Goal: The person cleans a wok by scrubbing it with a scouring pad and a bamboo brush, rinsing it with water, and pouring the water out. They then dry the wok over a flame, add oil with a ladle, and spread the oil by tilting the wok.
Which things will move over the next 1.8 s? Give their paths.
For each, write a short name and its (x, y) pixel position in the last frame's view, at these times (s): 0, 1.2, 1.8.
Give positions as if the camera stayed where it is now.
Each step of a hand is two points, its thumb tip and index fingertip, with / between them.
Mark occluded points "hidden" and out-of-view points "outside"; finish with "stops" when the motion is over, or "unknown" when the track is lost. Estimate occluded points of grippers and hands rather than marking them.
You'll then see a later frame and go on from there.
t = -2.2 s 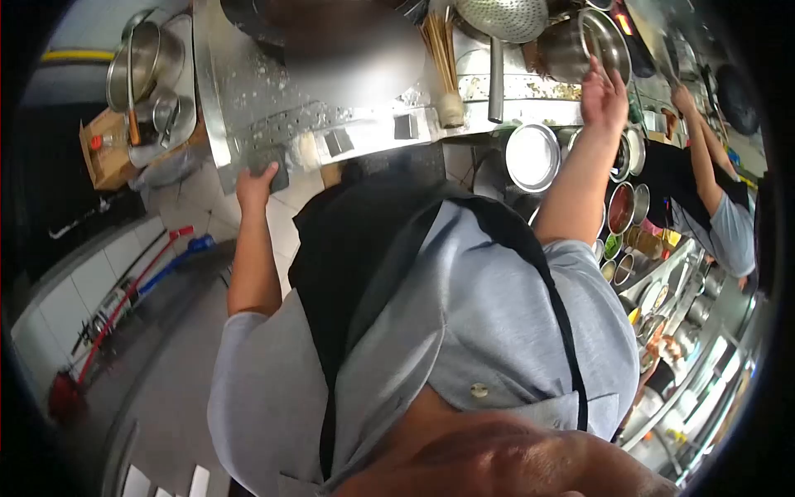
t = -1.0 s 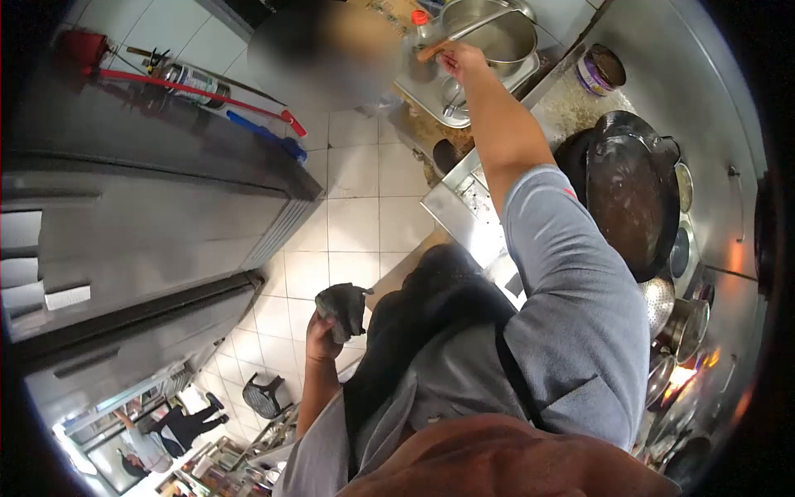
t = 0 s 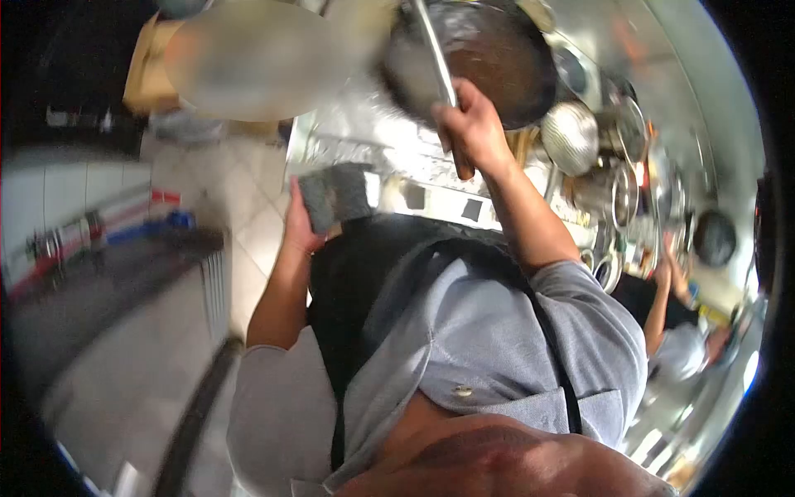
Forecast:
steel ladle with wooden handle: (435, 52) (609, 75) hidden
dark gray scouring pad: (335, 195) (492, 143) (486, 134)
left hand: (291, 177)/(330, 170) (495, 118)/(493, 123) (483, 109)/(485, 116)
right hand: (439, 108)/(439, 98) (618, 104)/(620, 98) (605, 87)/(600, 82)

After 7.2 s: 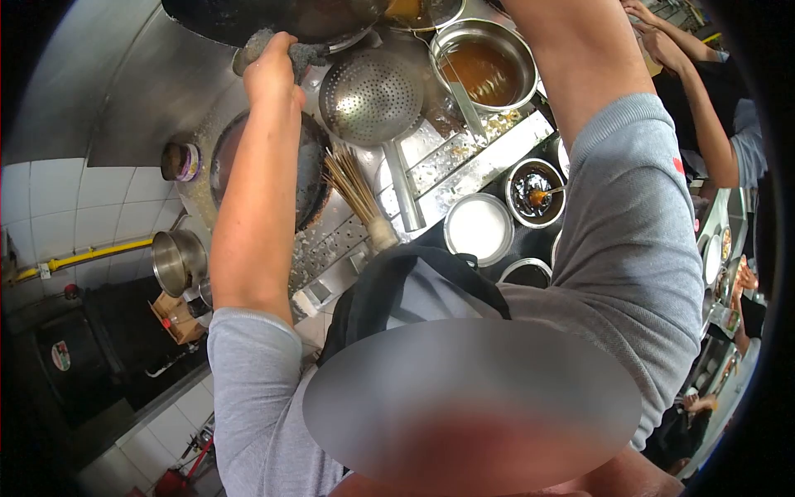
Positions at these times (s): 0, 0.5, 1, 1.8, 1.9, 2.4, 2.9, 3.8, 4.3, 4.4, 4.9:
black wok: hidden hidden (279, 48) (248, 168) stops
steel ladle with wooden handle: hidden hidden hidden (322, 32) outside (319, 41) (340, 44) (312, 96) (265, 284) (261, 288) (281, 72)
dark gray scouring pad: hidden hidden (264, 132) (261, 256) (260, 257) (262, 272) (294, 316) (266, 254) (277, 301) (279, 319) (281, 331)

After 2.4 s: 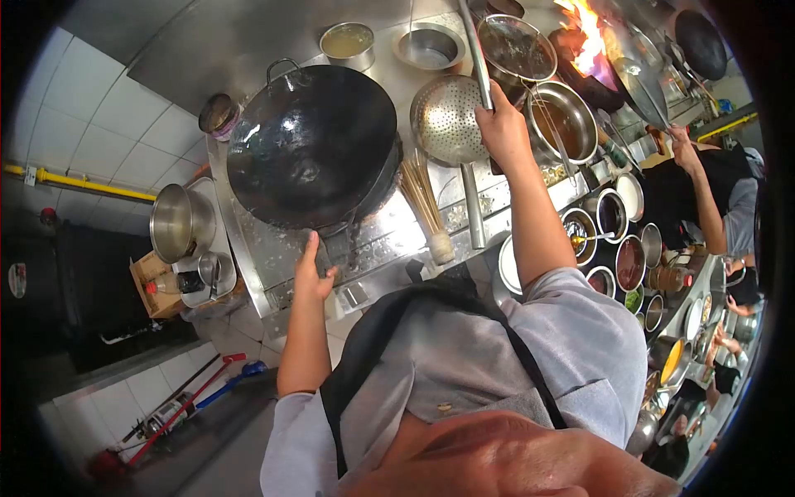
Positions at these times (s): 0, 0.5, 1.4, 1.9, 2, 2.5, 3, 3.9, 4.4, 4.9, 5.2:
steel ladle with wooden handle: (476, 52) (450, 63) (459, 94) (380, 254) (357, 262) (436, 61) (465, 85) (440, 55) (449, 70) (437, 180) (408, 222)
dark gray scouring pad: (318, 253) (332, 313) (330, 235) (327, 290) (327, 311) (315, 326) (320, 314) (316, 369) (322, 268) (327, 250) (292, 331)
left hand: (312, 233)/(319, 235) (321, 310)/(326, 307) (309, 230)/(325, 219) (314, 282)/(327, 279) (317, 305)/(331, 298) (313, 324)/(312, 314) (317, 308)/(314, 300) (310, 366)/(305, 364) (301, 270)/(319, 261) (312, 246)/(322, 242) (290, 336)/(290, 320)
right hand: (481, 107)/(492, 81) (454, 90)/(459, 88) (476, 105)/(464, 110) (427, 297)/(423, 284) (397, 306)/(397, 288) (429, 100)/(441, 78) (480, 143)/(488, 103) (437, 70)/(441, 69) (464, 76)/(457, 83) (479, 221)/(464, 204) (454, 290)/(451, 251)

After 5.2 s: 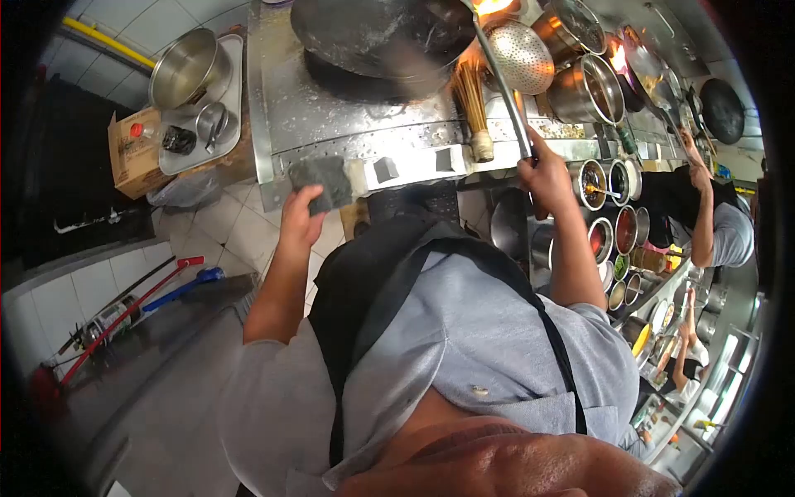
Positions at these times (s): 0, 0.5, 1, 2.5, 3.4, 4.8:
steel ladle with wooden handle: (502, 87) (299, 132) (300, 114) stops
dark gray scouring pad: (320, 183) (302, 217) (305, 180) (381, 78) (382, 89) (423, 87)
bamboo wok brush: (473, 107) (473, 107) (472, 106) (365, 50) (370, 42) (450, 42)
left hand: (317, 187)/(320, 170) (303, 220)/(295, 205) (305, 179)/(295, 177) (382, 67)/(391, 74) (379, 80)/(386, 83) (412, 74)/(423, 75)
right hand: (526, 163)/(528, 127) (353, 187)/(338, 154) (470, 140)/(490, 128) (413, 48)/(383, 31) (396, 50)/(381, 36) (490, 35)/(467, 25)

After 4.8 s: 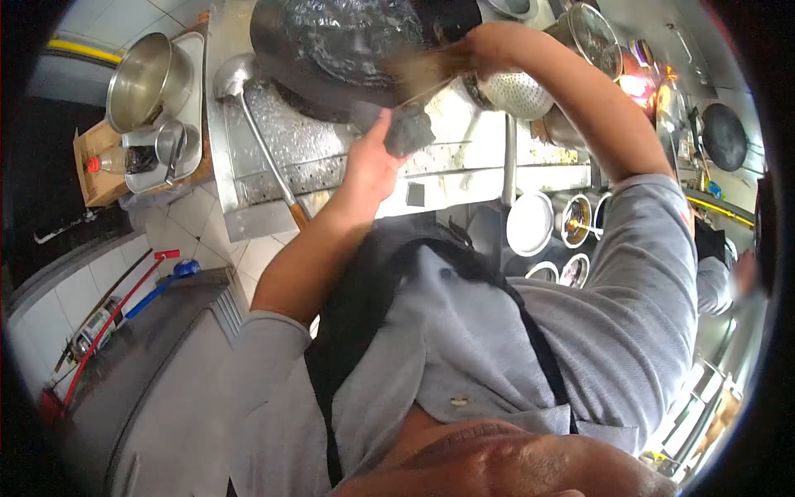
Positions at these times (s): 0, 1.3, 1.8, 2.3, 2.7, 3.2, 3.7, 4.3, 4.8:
dark gray scouring pad: (397, 128) (362, 119) (365, 123) (366, 122) (360, 122) (360, 122) (361, 125) (351, 120) (361, 121)
bamboo wok brush: (437, 66) (422, 63) (414, 47) (419, 52) (336, 63) (336, 60) (332, 52) (460, 28) (401, 55)
left hand: (384, 113)/(399, 110) (360, 106)/(367, 108) (358, 109)/(366, 112) (367, 112)/(374, 117) (374, 135)/(370, 123) (368, 122)/(365, 118) (359, 118)/(367, 128) (361, 111)/(356, 117) (364, 110)/(368, 113)
right hand: (490, 70)/(462, 50) (465, 74)/(460, 62) (447, 57)/(444, 47) (461, 70)/(440, 52) (376, 93)/(359, 60) (372, 88)/(359, 61) (381, 66)/(375, 52) (496, 45)/(496, 39) (435, 64)/(438, 55)

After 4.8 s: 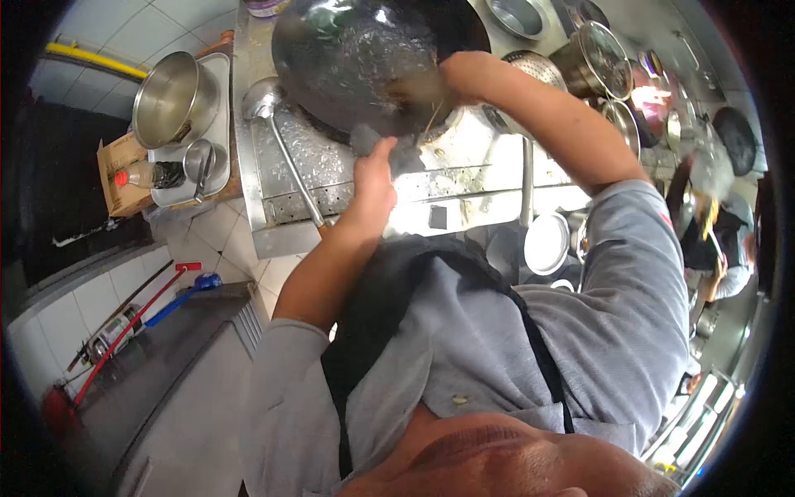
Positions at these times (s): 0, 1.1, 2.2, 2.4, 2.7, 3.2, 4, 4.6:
black wok: (380, 60) (389, 55) (396, 49) (391, 62) (383, 85) (424, 129) (404, 114) (384, 60)
dark gray scouring pad: (388, 149) (392, 153) (385, 152) (371, 144) (355, 174) (345, 190) (336, 223) (380, 157)
bamboo wok brush: (425, 86) (367, 43) (399, 95) (493, 97) (480, 230) (514, 102) (500, 60) (331, 75)
left hand: (391, 139)/(394, 141) (391, 140)/(392, 140) (399, 145)/(387, 137) (385, 139)/(378, 132) (368, 165)/(365, 163) (373, 192)/(369, 199) (332, 206)/(324, 202) (386, 143)/(392, 144)
right hand: (457, 94)/(459, 85) (391, 73)/(391, 63) (435, 121)/(413, 91) (503, 162)/(515, 117) (478, 255)/(484, 234) (514, 123)/(520, 95) (500, 85)/(512, 42) (369, 119)/(352, 69)

